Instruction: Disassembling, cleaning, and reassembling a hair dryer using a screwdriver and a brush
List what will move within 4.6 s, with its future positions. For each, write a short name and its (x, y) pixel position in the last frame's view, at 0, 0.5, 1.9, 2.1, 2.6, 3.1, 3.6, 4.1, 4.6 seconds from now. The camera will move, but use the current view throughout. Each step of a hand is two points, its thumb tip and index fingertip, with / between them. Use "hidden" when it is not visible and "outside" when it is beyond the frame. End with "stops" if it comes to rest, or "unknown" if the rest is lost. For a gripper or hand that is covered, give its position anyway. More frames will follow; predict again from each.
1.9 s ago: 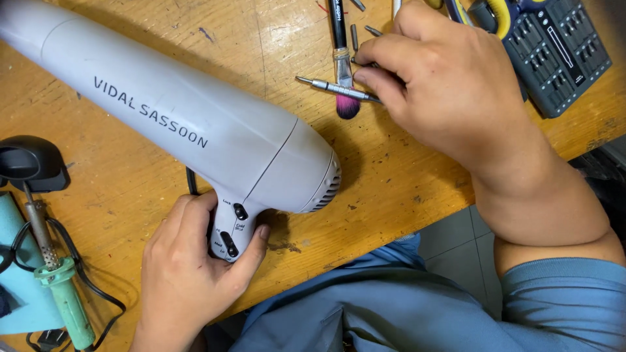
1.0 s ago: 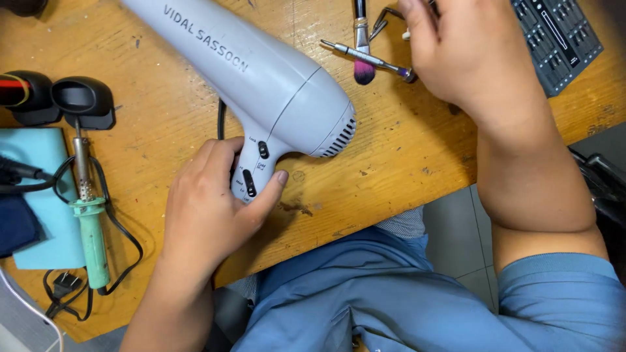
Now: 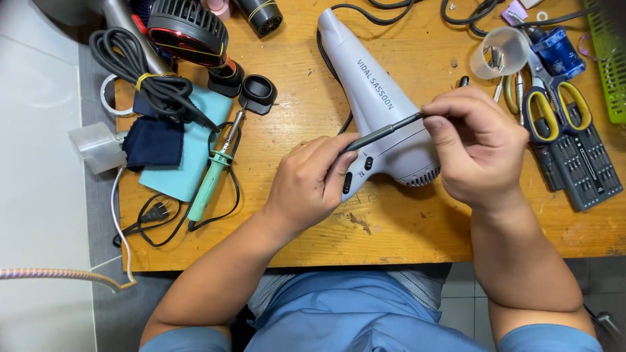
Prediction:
lavender-grey hair dryer: (389, 117) (389, 117) (389, 117) (389, 117) (389, 123) (383, 124) (383, 126) (384, 129) (384, 138)
dark grey pen-style screwdriver: (377, 135) (367, 140) (539, 180) (524, 190) (518, 179) (508, 183) (506, 146) (519, 179) (524, 163)
left hand: (351, 156)/(357, 142) (346, 152)/(353, 136) (369, 343)/(345, 346) (394, 320)/(393, 327) (372, 195)/(356, 142) (365, 182)/(353, 142) (364, 184)/(353, 146) (365, 184)/(354, 145) (364, 186)/(349, 151)
right hand: (435, 106)/(441, 100) (440, 111)/(430, 112) (492, 170)/(475, 161) (470, 173)/(462, 163) (454, 172)/(448, 164) (443, 174)/(440, 168) (445, 163)/(436, 164) (449, 177)/(442, 171) (453, 172)/(440, 172)

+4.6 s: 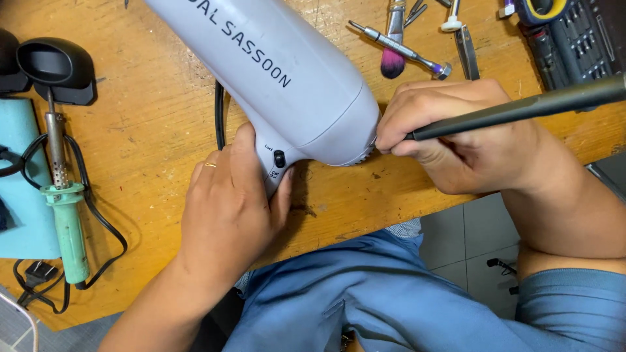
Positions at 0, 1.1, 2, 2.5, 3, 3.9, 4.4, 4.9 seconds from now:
lavender-grey hair dryer: (290, 96) (218, 56) (250, 193) (233, 235) (244, 199) (260, 197) (260, 203) (258, 205)
dark grey pen-style screwdriver: (514, 111) (369, 106) hidden hidden hidden hidden hidden hidden
domed slotted hair dryer grille cap: (366, 152) (304, 165) (418, 155) (346, 197) (364, 174) (375, 198) (377, 207) (374, 203)
left hand: (288, 168)/(249, 125) (276, 204)/(256, 156) (338, 327)/(291, 290) (247, 234)/(214, 191) (248, 226)/(217, 155) (257, 209)/(251, 136) (268, 221)/(256, 147) (266, 216)/(253, 154)
right hand: (397, 148)/(380, 144) (386, 74)/(364, 60) (383, 226)/(370, 79) (321, 276)/(301, 145) (357, 243)/(310, 123) (358, 152)/(361, 146) (329, 147)/(359, 159) (328, 140)/(354, 147)

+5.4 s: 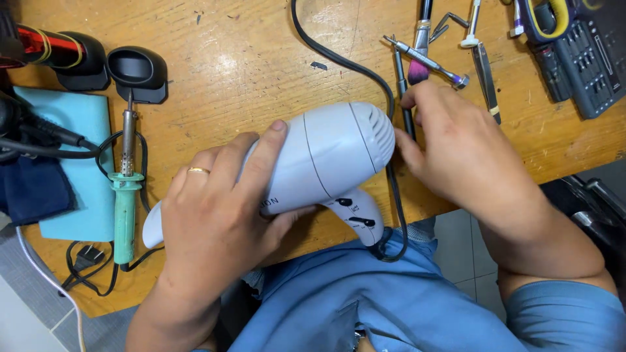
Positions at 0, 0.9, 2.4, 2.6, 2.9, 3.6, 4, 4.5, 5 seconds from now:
lavender-grey hair dryer: (293, 164) (233, 197) (290, 206) (289, 207) (329, 207) (298, 226) (295, 225) (292, 227) (292, 235)
dark grey pen-style screwdriver: (404, 98) (409, 113) (446, 173) (435, 172) (391, 149) (390, 162) (381, 152) (388, 182) (392, 184)
domed slotted hair dryer grille cap: (376, 135) (238, 88) (316, 115) (312, 114) (291, 132) (287, 146) (285, 149) (283, 149) (283, 158)
left hand: (311, 202)/(278, 124) (264, 236)/(238, 171) (311, 235)/(265, 138) (301, 215)/(265, 141) (326, 197)/(297, 120) (297, 195)/(315, 151) (293, 199)/(313, 157) (272, 163)/(297, 157) (286, 185)/(301, 158)
right hand: (399, 130)/(411, 106) (402, 136)/(415, 98) (452, 190)/(425, 156) (441, 190)/(410, 154) (435, 168)/(388, 141) (408, 167)/(379, 150) (390, 166)/(369, 147) (410, 209)/(363, 164) (397, 191)/(358, 163)

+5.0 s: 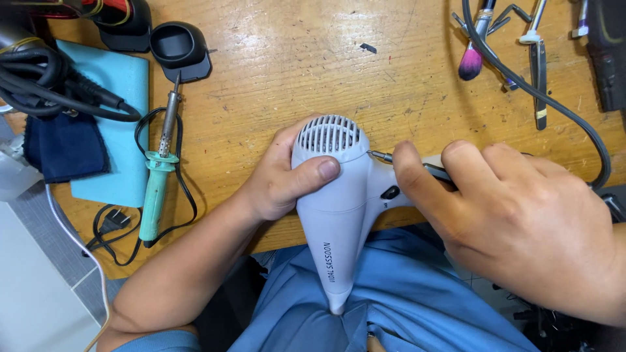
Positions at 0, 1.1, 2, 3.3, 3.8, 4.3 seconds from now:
lavender-grey hair dryer: (333, 217) (337, 219) (342, 221) stops
dark grey pen-style screwdriver: (442, 175) (460, 184) (446, 178) (436, 169) stops
domed slotted hair dryer grille cap: (331, 138) (336, 137) (343, 136) (345, 137) stops
left hand: (334, 165)/(346, 140) (339, 190)/(351, 125) (353, 195)/(348, 105) (357, 195)/(348, 116) (359, 196)/(347, 115) (361, 201)/(347, 116)
right hand: (446, 183)/(409, 151) (475, 193)/(415, 160) (453, 179)/(408, 157) (428, 159)/(401, 156) (413, 159)/(401, 157) (420, 171)/(399, 154)

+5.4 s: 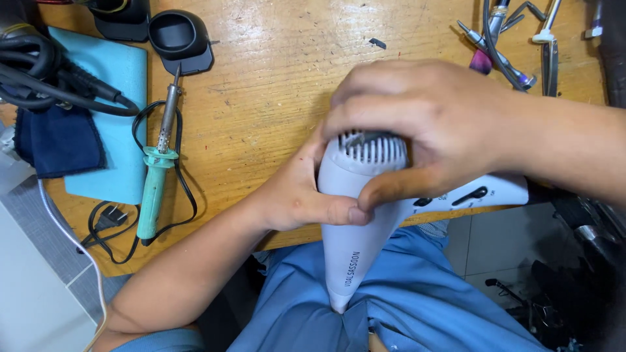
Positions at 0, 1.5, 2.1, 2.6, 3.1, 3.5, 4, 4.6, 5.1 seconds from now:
lavender-grey hair dryer: (357, 230) (351, 226) (356, 220) (360, 221) (354, 220) (352, 217) (349, 216) (347, 208) (351, 209)
dark grey pen-style screwdriver: hidden (459, 152) (482, 154) (490, 155) (500, 157) (439, 141) (503, 137) (547, 159) (504, 222)
domed slotted hair dryer grille cap: (370, 151) (361, 145) (365, 141) (370, 138) (364, 137) (354, 133) (360, 135) (350, 121) (355, 124)
left hand: (361, 210)/(363, 119) (360, 210)/(367, 144) (368, 206)/(365, 139) (378, 203)/(367, 139) (374, 200)/(365, 137) (369, 192)/(364, 132) (364, 194)/(362, 130) (346, 179)/(353, 130) (357, 186)/(353, 124)
right hand: (365, 189)/(342, 123) (451, 150)/(442, 125) (485, 169)/(417, 131) unknown

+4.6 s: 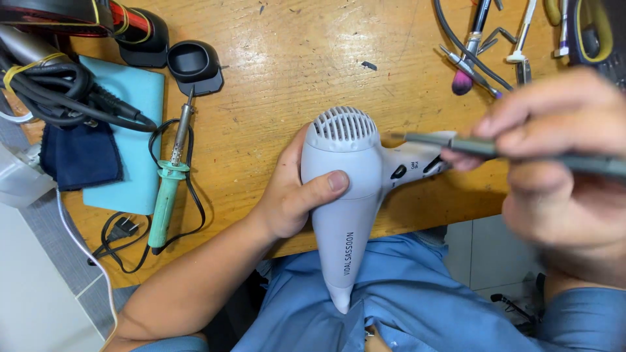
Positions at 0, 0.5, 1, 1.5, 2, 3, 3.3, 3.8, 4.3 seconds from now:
lavender-grey hair dryer: (343, 207) (346, 209) (349, 212) (348, 210) (350, 210) (350, 207) (349, 206) (350, 195) (347, 203)
dark grey pen-style screwdriver: (514, 153) (481, 209) (445, 234) (441, 222) (495, 172) (436, 221) (421, 215) (474, 196) (516, 84)
left hand: (341, 180)/(346, 137) (351, 186)/(346, 132) (357, 195)/(349, 141) (354, 195)/(348, 136) (355, 194)/(350, 136) (361, 191)/(346, 134) (357, 190)/(346, 134) (363, 192)/(343, 131) (354, 184)/(338, 128)
right hand: (520, 146)/(503, 122) (456, 219)/(457, 183) (416, 240)/(431, 217) (417, 233)/(434, 216) (518, 182)/(493, 163) (413, 233)/(421, 212) (406, 234)/(413, 216) (437, 211)/(448, 191) (505, 87)/(492, 74)

